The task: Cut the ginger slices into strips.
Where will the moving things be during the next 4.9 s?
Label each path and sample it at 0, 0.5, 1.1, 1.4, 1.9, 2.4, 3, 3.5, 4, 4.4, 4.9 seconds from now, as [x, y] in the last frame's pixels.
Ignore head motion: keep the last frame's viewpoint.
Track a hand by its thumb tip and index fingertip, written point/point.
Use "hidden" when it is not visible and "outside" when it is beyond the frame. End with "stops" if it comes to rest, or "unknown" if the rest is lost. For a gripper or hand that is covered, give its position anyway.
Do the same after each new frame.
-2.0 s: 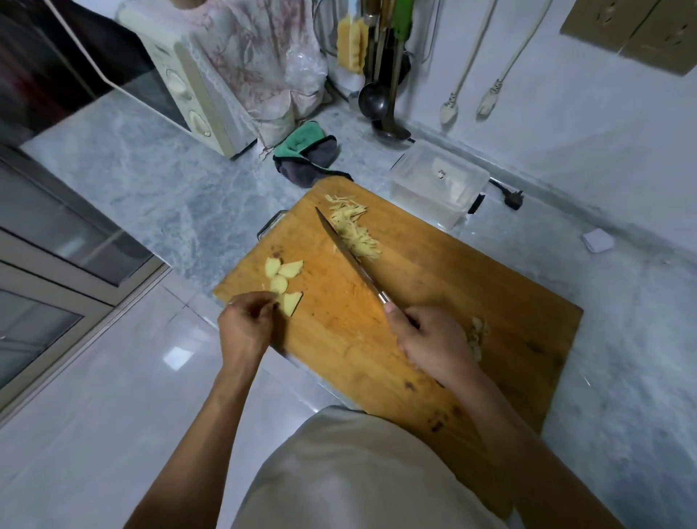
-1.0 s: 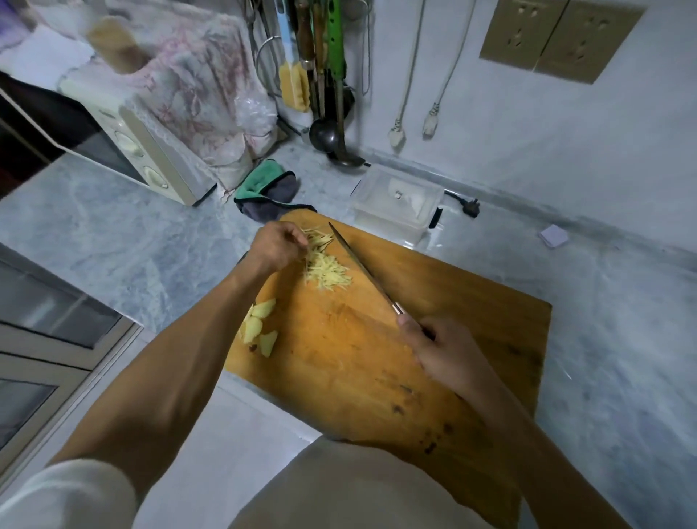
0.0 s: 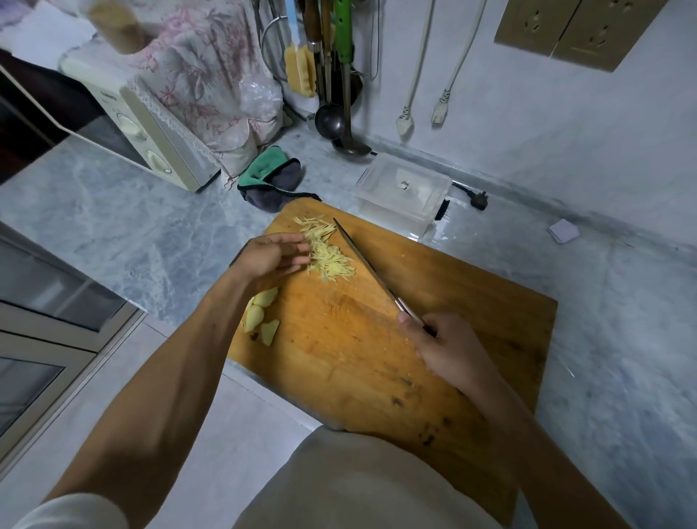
kitchen knife: [376, 275] [358, 283] [318, 297] [326, 297] [338, 301] [353, 305] [354, 300] [355, 304] [350, 314] [346, 313] [354, 329]
rounded ginger slice: [254, 317] [254, 317] [254, 317] [254, 317] [253, 314] [331, 340] [333, 346] stops
pointed oval ginger slice: [266, 297] [266, 297] [266, 297] [266, 297] [266, 297] [266, 297] [271, 295] [320, 332] [328, 345] stops
triangular ginger slice: [269, 332] [269, 332] [269, 332] [269, 332] [269, 332] [269, 332] [269, 332] [273, 333] [276, 334] [261, 312] [256, 313]
left hand: [296, 251]/[305, 240] [263, 289]/[269, 288] [254, 320]/[248, 308] [253, 319]/[250, 312] [259, 307]/[258, 314] [332, 334]/[324, 338] [267, 291]/[263, 287] [319, 328]/[313, 324] [268, 347]/[275, 324] [262, 321]/[268, 307] [331, 358]/[335, 329]
right hand: [399, 313]/[417, 348] [386, 320]/[407, 355] [342, 334]/[379, 362] [349, 337]/[383, 368] [360, 343]/[391, 377] [373, 347]/[395, 383] [376, 346]/[397, 382] [377, 350]/[399, 385] [372, 356]/[399, 389] [368, 355]/[396, 387] [386, 361]/[402, 398]

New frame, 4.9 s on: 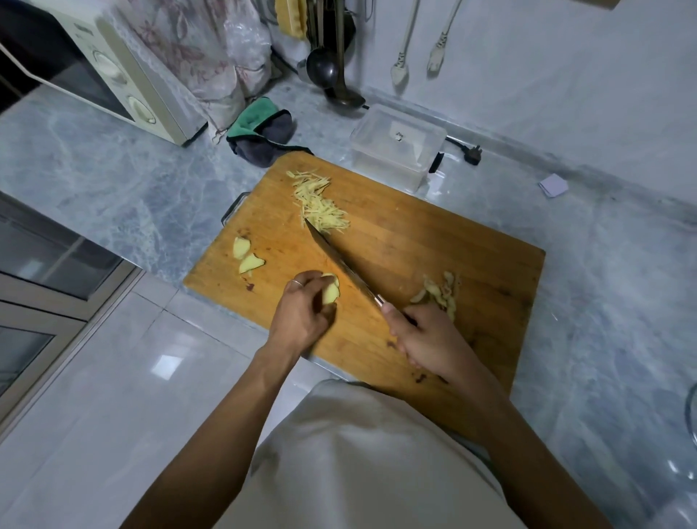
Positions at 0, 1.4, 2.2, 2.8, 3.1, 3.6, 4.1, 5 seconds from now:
kitchen knife: [351, 273] [372, 289] [367, 281] [375, 276] [377, 271] [358, 282] stops
rounded ginger slice: [331, 292] [356, 302] [355, 308] [360, 301] [352, 288] [329, 290] [341, 292] [346, 292]
pointed oval ginger slice: [329, 290] [353, 299] [354, 306] [358, 299] [350, 287] [325, 285] [338, 288] [343, 290]
left hand: [328, 306]/[331, 279] [344, 300]/[349, 309] [341, 305]/[353, 295] [348, 307]/[353, 292] [351, 294]/[346, 271] [310, 292]/[313, 281] [328, 290]/[320, 287] [335, 303]/[335, 295]
right hand: [382, 301]/[398, 338] [411, 305]/[432, 341] [403, 305]/[419, 340] [407, 301]/[419, 340] [410, 296]/[415, 333] [392, 304]/[405, 341] [387, 306]/[401, 342] [398, 301]/[412, 335]

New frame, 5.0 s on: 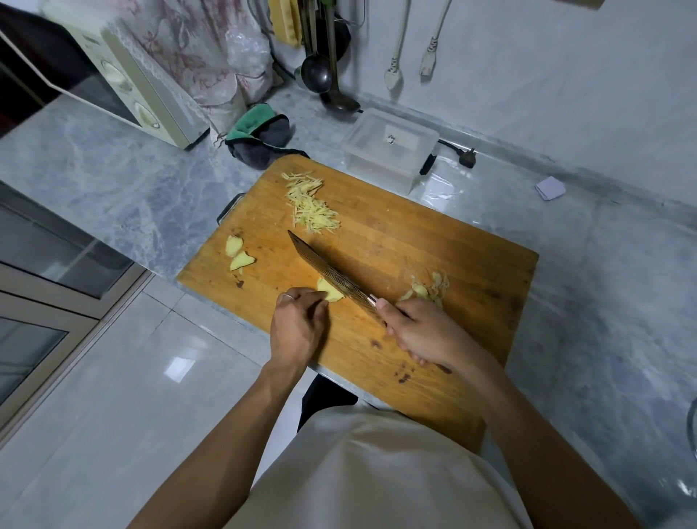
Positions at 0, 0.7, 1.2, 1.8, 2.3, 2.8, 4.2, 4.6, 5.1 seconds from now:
kitchen knife: [338, 279] [328, 287] [321, 291] [319, 288] [319, 286] [316, 287] [313, 289] [307, 284] [306, 284]
left hand: [320, 301]/[322, 293] [326, 308]/[330, 297] [322, 311]/[329, 305] [329, 306]/[328, 304] [329, 305]/[329, 302] [331, 304]/[329, 306] [324, 315]/[319, 324] [324, 313]/[320, 322] [325, 310]/[322, 317]
right hand: [376, 297]/[391, 332] [365, 313]/[390, 349] [359, 321]/[384, 355] [357, 320]/[383, 352] [355, 317]/[375, 349] [357, 319]/[375, 340] [349, 322]/[367, 338] [340, 313]/[359, 330] [341, 312]/[362, 336]

